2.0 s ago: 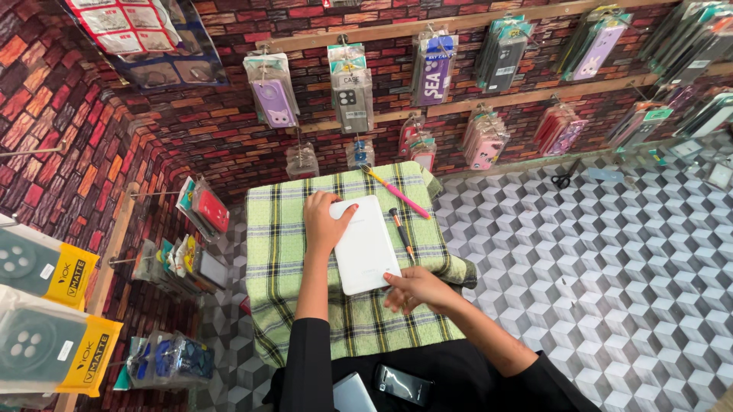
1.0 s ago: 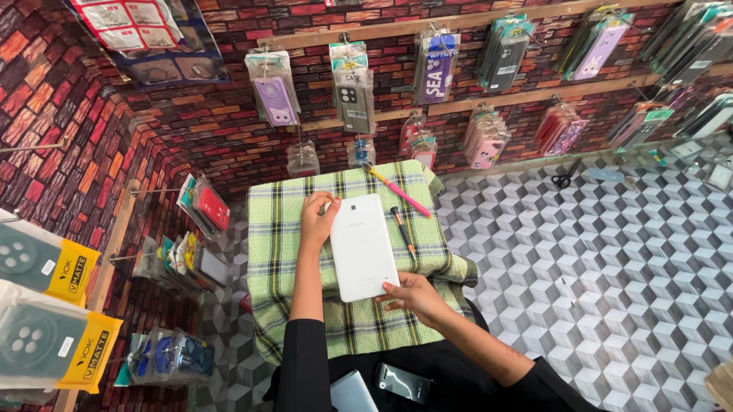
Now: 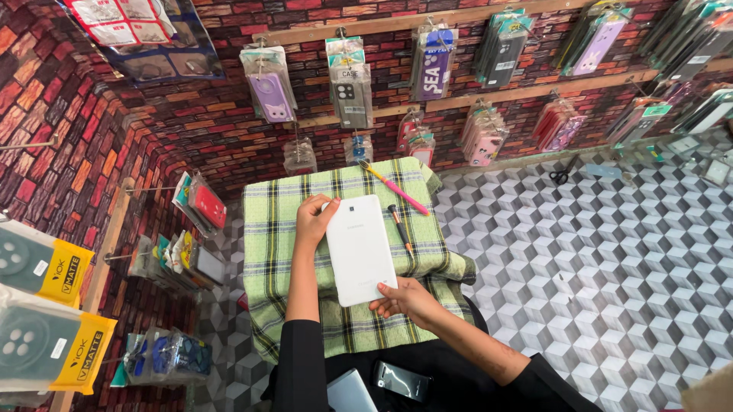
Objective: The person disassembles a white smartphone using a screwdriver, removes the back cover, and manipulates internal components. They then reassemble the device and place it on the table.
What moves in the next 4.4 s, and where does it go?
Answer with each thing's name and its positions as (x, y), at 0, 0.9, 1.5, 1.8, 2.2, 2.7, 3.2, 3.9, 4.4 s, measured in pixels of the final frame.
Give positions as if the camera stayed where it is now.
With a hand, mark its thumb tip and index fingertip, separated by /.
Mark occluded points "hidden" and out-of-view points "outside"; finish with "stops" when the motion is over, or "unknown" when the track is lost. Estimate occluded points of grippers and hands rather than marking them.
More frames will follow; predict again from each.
white tablet: (361, 250) (363, 250) (367, 254) (366, 255) (364, 251) (354, 257) (349, 262) (355, 260) (361, 254)
left hand: (339, 200)/(336, 210) (339, 200)/(337, 214) (337, 209)/(341, 213) (334, 208)/(339, 218) (320, 209)/(329, 207) (316, 211)/(325, 212) (311, 216)/(322, 215) (318, 204)/(334, 229) (330, 189)/(337, 216)
right hand: (381, 283)/(374, 294) (372, 293)/(367, 289) (384, 296)/(382, 291) (390, 294)/(390, 283) (392, 286)/(400, 265) (373, 299)/(381, 294) (374, 307)/(382, 300) (372, 299)/(387, 301) (373, 296)/(387, 302)

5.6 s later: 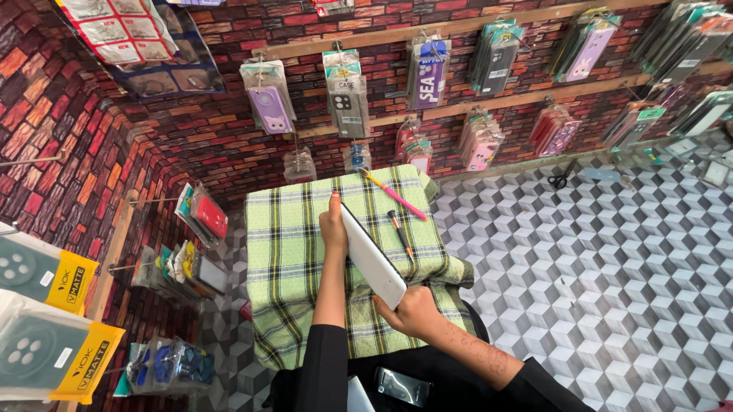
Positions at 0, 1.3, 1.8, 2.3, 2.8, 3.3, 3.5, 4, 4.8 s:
white tablet: (371, 257) (372, 256) (376, 257) (381, 257) (389, 247) (376, 243) (356, 256) (349, 261) (352, 263)
left hand: (334, 195)/(343, 221) (335, 195)/(344, 221) (341, 193)/(347, 223) (348, 192)/(350, 224) (351, 202)/(355, 211) (335, 202)/(329, 194) (320, 206)/(313, 199) (317, 208)/(310, 199) (314, 201)/(321, 200)
right hand: (376, 300)/(385, 301) (375, 303)/(389, 306) (395, 286)/(401, 273) (401, 275)/(397, 270) (429, 252)/(416, 265) (412, 262)/(399, 274) (386, 281)/(380, 298) (384, 284)/(366, 286) (384, 283)/(371, 289)

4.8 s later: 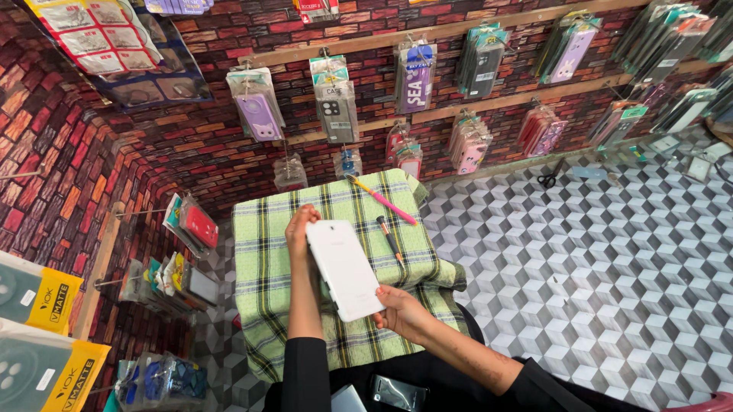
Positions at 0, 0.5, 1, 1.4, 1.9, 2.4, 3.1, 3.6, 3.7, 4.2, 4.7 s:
white tablet: (345, 270) (333, 280) (331, 282) (332, 281) (333, 280) (339, 284) (345, 392) (330, 409) (330, 409) outside (334, 407)
black keypad phone: (400, 393) (400, 393) (400, 393) (400, 393) (400, 393) (400, 393) (400, 393) (400, 393) (400, 393) (379, 401) (352, 272)
left hand: (305, 209)/(312, 208) (284, 219)/(291, 241) (285, 219)/(291, 241) (286, 217)/(293, 241) (289, 215)/(294, 245) (302, 215)/(304, 242) (335, 363)/(361, 320) (335, 391)/(341, 378) (336, 395)/(340, 383) (344, 402)/(347, 382) (341, 270)/(340, 258)
right hand: (378, 289)/(364, 295) (373, 291)/(360, 301) (371, 294)/(359, 303) (371, 294)/(359, 302) (367, 298)/(360, 309) (370, 301)/(365, 312) outside outside/(403, 406) outside/(403, 399) outside/(384, 370) (364, 279)/(374, 252)

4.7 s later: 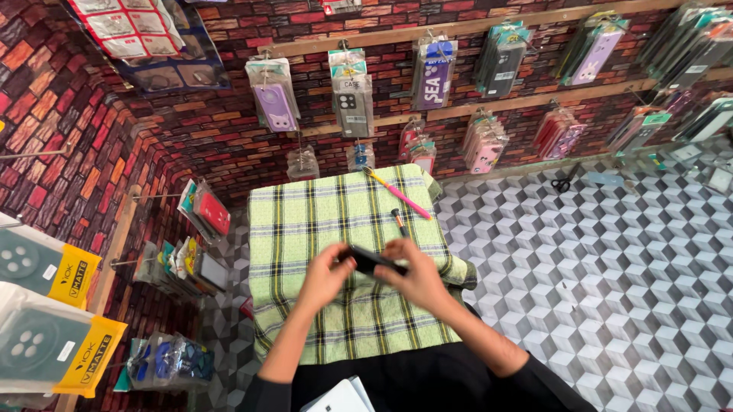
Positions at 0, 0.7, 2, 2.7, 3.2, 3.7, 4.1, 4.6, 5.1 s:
black keypad phone: (373, 262) (352, 207) (341, 206) (361, 216) (360, 215) (351, 218) (347, 222) (338, 221) (334, 219)
black and orange screwdriver: (402, 227) (399, 232) (387, 204) (402, 201) (399, 200) (401, 201) (395, 205) (394, 209) (388, 216)
left hand: (354, 261)/(353, 249) (330, 196)/(334, 185) (333, 195)/(316, 177) (379, 227)/(353, 188) (375, 231)/(358, 187) (349, 220)/(340, 185) (349, 213)/(333, 192) (338, 212)/(326, 193) (336, 210)/(322, 192)
right hand: (378, 272)/(389, 246) (404, 240)/(405, 218) (391, 210)/(409, 187) (405, 202)/(423, 180) (402, 201)/(419, 177) (405, 203)/(420, 180) (399, 207)/(413, 181) (397, 211)/(418, 190) (393, 217)/(413, 199)

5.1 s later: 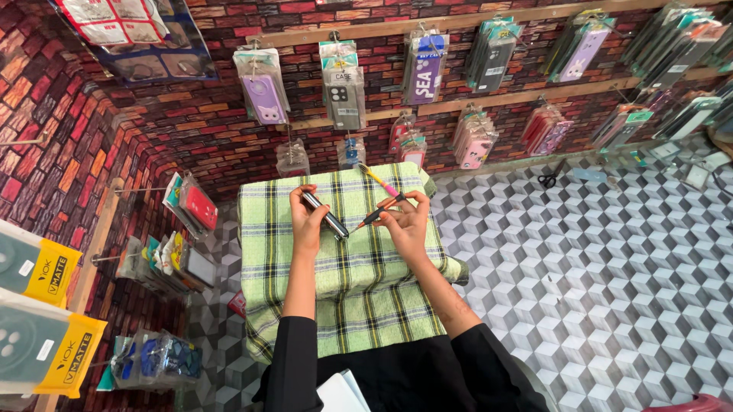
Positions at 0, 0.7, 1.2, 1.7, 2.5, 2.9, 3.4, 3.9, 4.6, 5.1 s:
black keypad phone: (325, 215) (331, 213) (332, 211) (330, 212) (337, 216) (337, 216) (345, 224) (344, 234) (341, 235) (347, 235)
black and orange screwdriver: (379, 212) (383, 209) (381, 215) (371, 230) (372, 229) (372, 228) (385, 214) (369, 218) (371, 218) (389, 207)
left hand: (326, 206)/(311, 188) (336, 201)/(318, 185) (337, 199)/(316, 182) (332, 199)/(315, 182) (340, 205)/(326, 183) (340, 207)/(328, 183) (355, 214)/(346, 187) (353, 211)/(346, 201) (348, 211)/(342, 201) (352, 211)/(354, 204)
right hand: (384, 213)/(403, 195) (386, 212)/(410, 197) (377, 219)/(404, 213) (361, 232)/(361, 217) (363, 230)/(366, 216) (362, 228)/(389, 232) (379, 218)/(403, 214) (368, 223)/(372, 216) (366, 223)/(385, 209) (386, 208)/(412, 200)

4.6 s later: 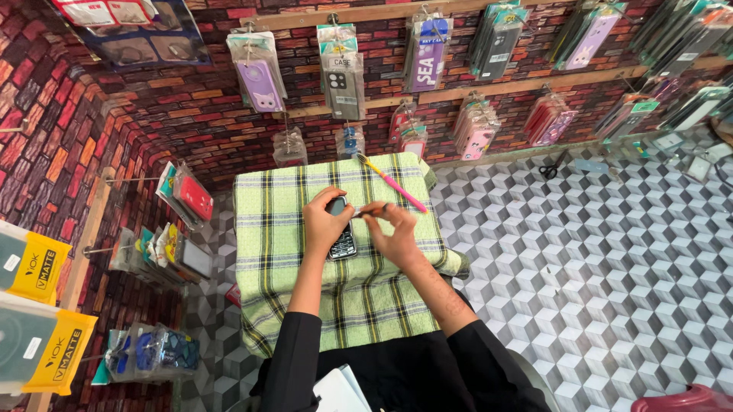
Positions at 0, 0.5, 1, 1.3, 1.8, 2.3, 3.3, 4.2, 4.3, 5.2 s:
black phone back cover: hidden hidden hidden hidden (351, 231) (362, 241) (358, 238) (364, 217) (362, 219) (363, 208)
black and orange screwdriver: (372, 212) (390, 200) (393, 198) (380, 205) (393, 197) (386, 203) hidden hidden hidden hidden
left hand: (348, 204)/(343, 194) (353, 205)/(354, 197) (361, 221)/(355, 199) (364, 220)/(357, 199) (331, 205)/(340, 186) (322, 209)/(320, 185) (317, 216)/(314, 186) (323, 218)/(320, 187) (324, 218)/(320, 186) (336, 208)/(337, 190)
right hand: (367, 217)/(387, 203) (387, 202)/(415, 194) (390, 200)/(416, 198) (376, 210)/(396, 207) (387, 200)/(410, 187) (377, 211)/(388, 179) (374, 224)/(366, 186) (356, 224)/(369, 186) (354, 227)/(365, 187) (369, 222)/(367, 188)

